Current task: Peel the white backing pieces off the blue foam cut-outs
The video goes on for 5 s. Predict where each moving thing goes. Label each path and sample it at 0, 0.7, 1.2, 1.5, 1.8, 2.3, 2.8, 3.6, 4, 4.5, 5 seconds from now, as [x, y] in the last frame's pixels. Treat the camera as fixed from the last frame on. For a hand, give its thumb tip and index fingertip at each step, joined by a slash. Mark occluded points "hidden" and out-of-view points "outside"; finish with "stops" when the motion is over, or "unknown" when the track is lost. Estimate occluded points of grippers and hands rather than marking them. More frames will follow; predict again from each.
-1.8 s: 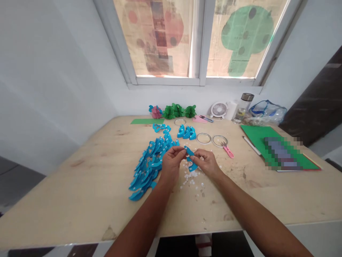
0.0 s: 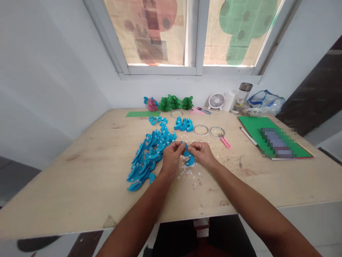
blue wavy foam cut-out: [187, 153] [188, 155] [188, 147] [187, 146] [186, 146] [185, 142] [187, 145] stops
left hand: [187, 144]/[185, 147] [187, 145]/[185, 150] [187, 144]/[185, 147] [186, 145]/[184, 148] [185, 144]/[183, 148] [184, 144]/[181, 146] [187, 144]/[185, 148] [159, 154]/[157, 153] [160, 157]/[159, 156] [162, 161]/[162, 163] [161, 164]/[160, 164]

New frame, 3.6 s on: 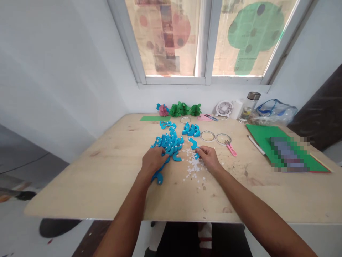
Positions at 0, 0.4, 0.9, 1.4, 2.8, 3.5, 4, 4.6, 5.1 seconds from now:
blue wavy foam cut-out: [194, 148] [194, 148] [195, 148] [194, 148] [195, 150] [192, 147] [193, 156] stops
blue wavy foam cut-out: hidden hidden [172, 163] [171, 166] [190, 142] [188, 162] stops
left hand: [167, 156]/[165, 155] [168, 159]/[167, 158] [169, 163]/[169, 165] [168, 166]/[168, 166] [191, 149]/[189, 148] [186, 146]/[186, 144] [191, 149]/[190, 150] stops

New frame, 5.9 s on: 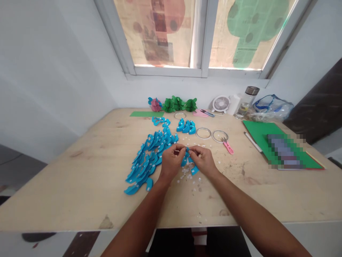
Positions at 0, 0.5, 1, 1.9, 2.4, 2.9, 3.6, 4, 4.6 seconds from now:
blue wavy foam cut-out: [189, 156] [190, 155] [189, 156] [189, 156] [189, 156] [194, 155] [195, 154] [189, 147] [187, 144]
left hand: [185, 149]/[186, 150] [187, 150]/[188, 148] [185, 149]/[187, 150] [186, 150]/[187, 151] [185, 150]/[186, 151] [187, 153]/[188, 153] [195, 156]/[194, 160] [189, 150]/[188, 151] [188, 149]/[187, 148]
right hand: [190, 153]/[186, 153] [190, 151]/[187, 152] [189, 152]/[186, 153] [189, 152]/[185, 153] [189, 152]/[186, 154] [192, 148]/[191, 149] [194, 146]/[192, 146] [191, 150]/[191, 151] [194, 150]/[193, 149]

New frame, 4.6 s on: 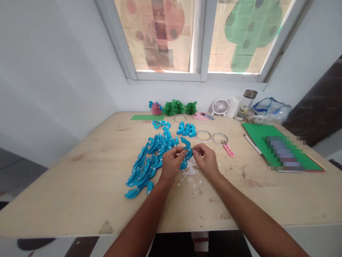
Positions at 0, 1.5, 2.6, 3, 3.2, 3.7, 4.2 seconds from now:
left hand: [188, 151]/[187, 151] [189, 152]/[188, 152] [185, 151]/[185, 152] [182, 149]/[180, 150] [183, 149]/[181, 150] [187, 152]/[187, 156] [186, 151]/[187, 154]

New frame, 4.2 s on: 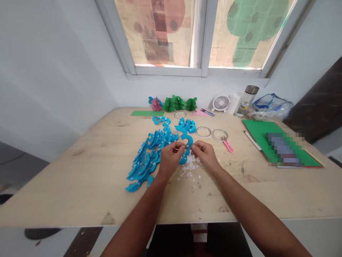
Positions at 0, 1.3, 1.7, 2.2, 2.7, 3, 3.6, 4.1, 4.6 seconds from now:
left hand: [185, 146]/[186, 149] [189, 150]/[189, 154] [188, 149]/[188, 154] [188, 148]/[188, 150] [186, 145]/[186, 152] [189, 148]/[189, 152] [193, 153]/[189, 154] [192, 153]/[189, 157] [189, 147]/[188, 154]
right hand: [192, 147]/[191, 150] [191, 153]/[191, 156] [192, 152]/[190, 155] [189, 149]/[191, 153] [194, 149]/[195, 153] [198, 141]/[195, 150] [192, 145]/[191, 150] stops

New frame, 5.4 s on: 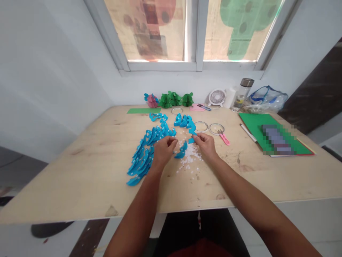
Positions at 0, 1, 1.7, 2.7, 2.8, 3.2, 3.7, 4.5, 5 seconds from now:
blue wavy foam cut-out: [182, 150] [185, 142] [185, 141] [182, 141] [182, 140] [184, 140] stops
left hand: [180, 142]/[178, 144] [179, 140]/[177, 142] [184, 135]/[183, 136] [182, 135]/[181, 136] [182, 135]/[181, 136] [185, 137]/[186, 137] [188, 138]/[187, 130] [189, 140]/[188, 133] [189, 140]/[189, 133]
right hand: [193, 136]/[192, 140] [193, 138]/[191, 141] [188, 141]/[188, 146] [188, 141]/[186, 145] [190, 138]/[187, 144] [189, 139]/[190, 143] stops

